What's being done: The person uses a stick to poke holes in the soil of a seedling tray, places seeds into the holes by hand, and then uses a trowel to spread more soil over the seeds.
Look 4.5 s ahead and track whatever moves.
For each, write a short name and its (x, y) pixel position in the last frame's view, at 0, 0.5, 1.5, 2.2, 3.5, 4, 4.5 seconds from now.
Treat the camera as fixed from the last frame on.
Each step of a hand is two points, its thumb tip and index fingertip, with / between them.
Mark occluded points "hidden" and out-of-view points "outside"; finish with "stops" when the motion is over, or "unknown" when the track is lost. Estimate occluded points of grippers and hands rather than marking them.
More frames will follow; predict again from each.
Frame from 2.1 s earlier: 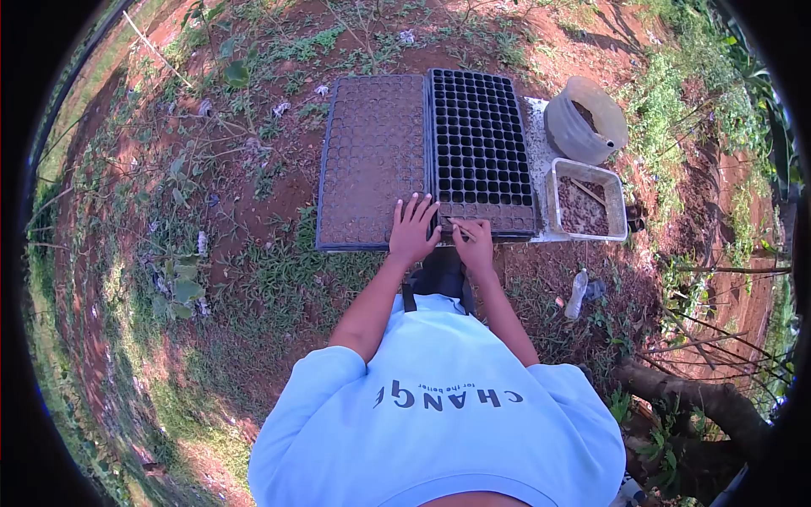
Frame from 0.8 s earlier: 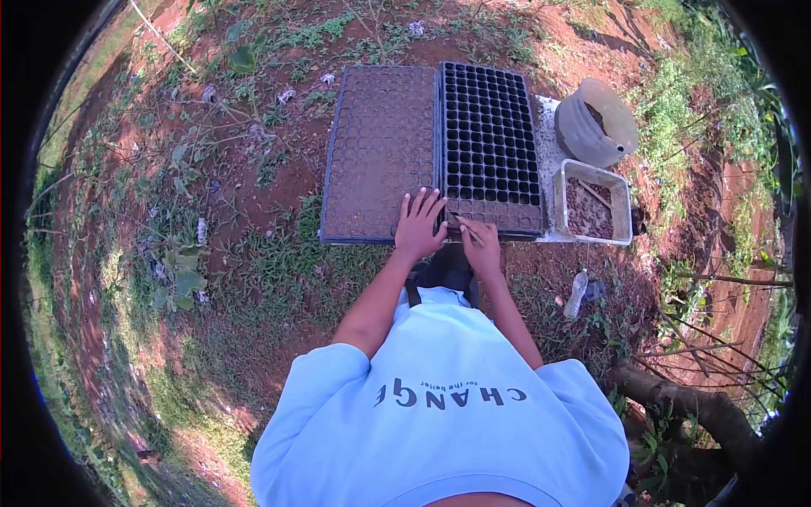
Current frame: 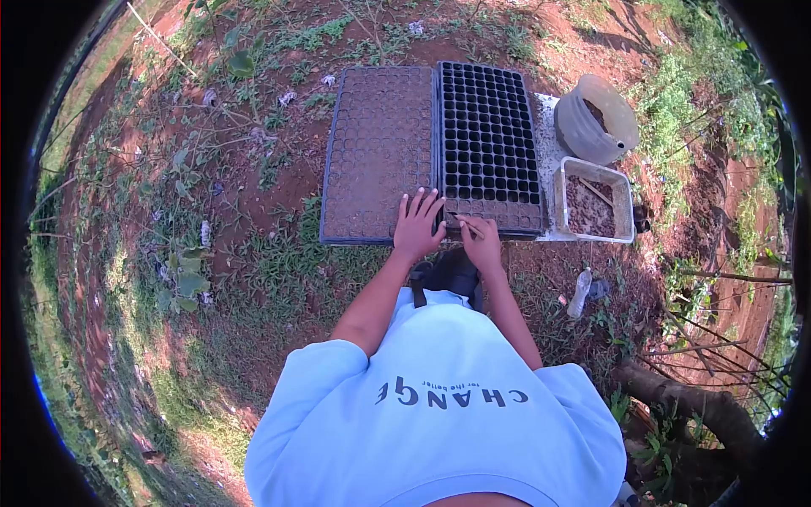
thin wooden stick: (470, 228) (468, 228) (469, 232) (463, 234) (504, 192) (503, 200) (503, 200)
right hand: (462, 226)/(459, 218) (462, 226)/(459, 219) (461, 227)/(460, 219) (458, 230)/(457, 220) (479, 221)/(497, 194) (519, 246)/(528, 233) (564, 267)/(567, 259)

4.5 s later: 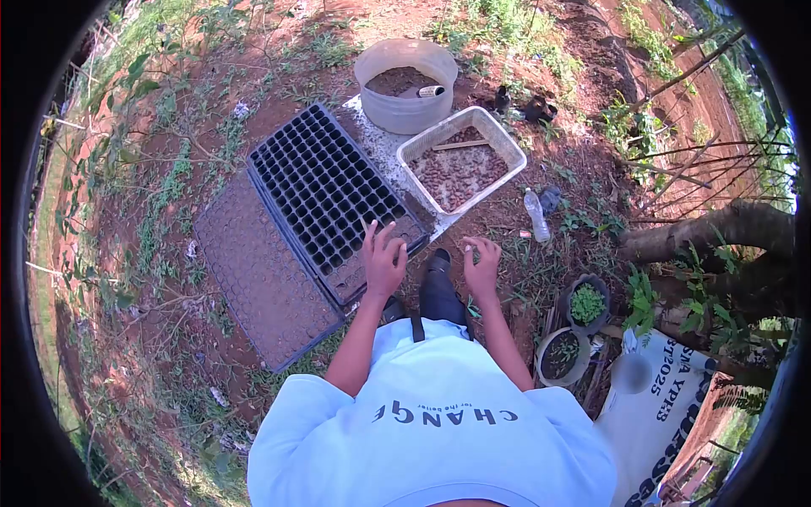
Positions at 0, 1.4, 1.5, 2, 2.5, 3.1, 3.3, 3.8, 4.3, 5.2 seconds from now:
left hand: (403, 246)/(401, 244) (449, 174)/(440, 166) (449, 173)/(440, 167) (448, 174)/(438, 170) (448, 168)/(446, 166) (372, 237)/(374, 234) (343, 271)/(345, 267) (344, 304)/(325, 285) stops
right hand: (469, 249)/(467, 240) (484, 165)/(481, 163) (483, 165)/(481, 163) (480, 161)/(486, 156) (479, 160)/(484, 155) (418, 211)/(420, 205) (392, 238)/(390, 231) (357, 278)/(352, 272) (351, 286)/(340, 280) (355, 292)/(339, 283)

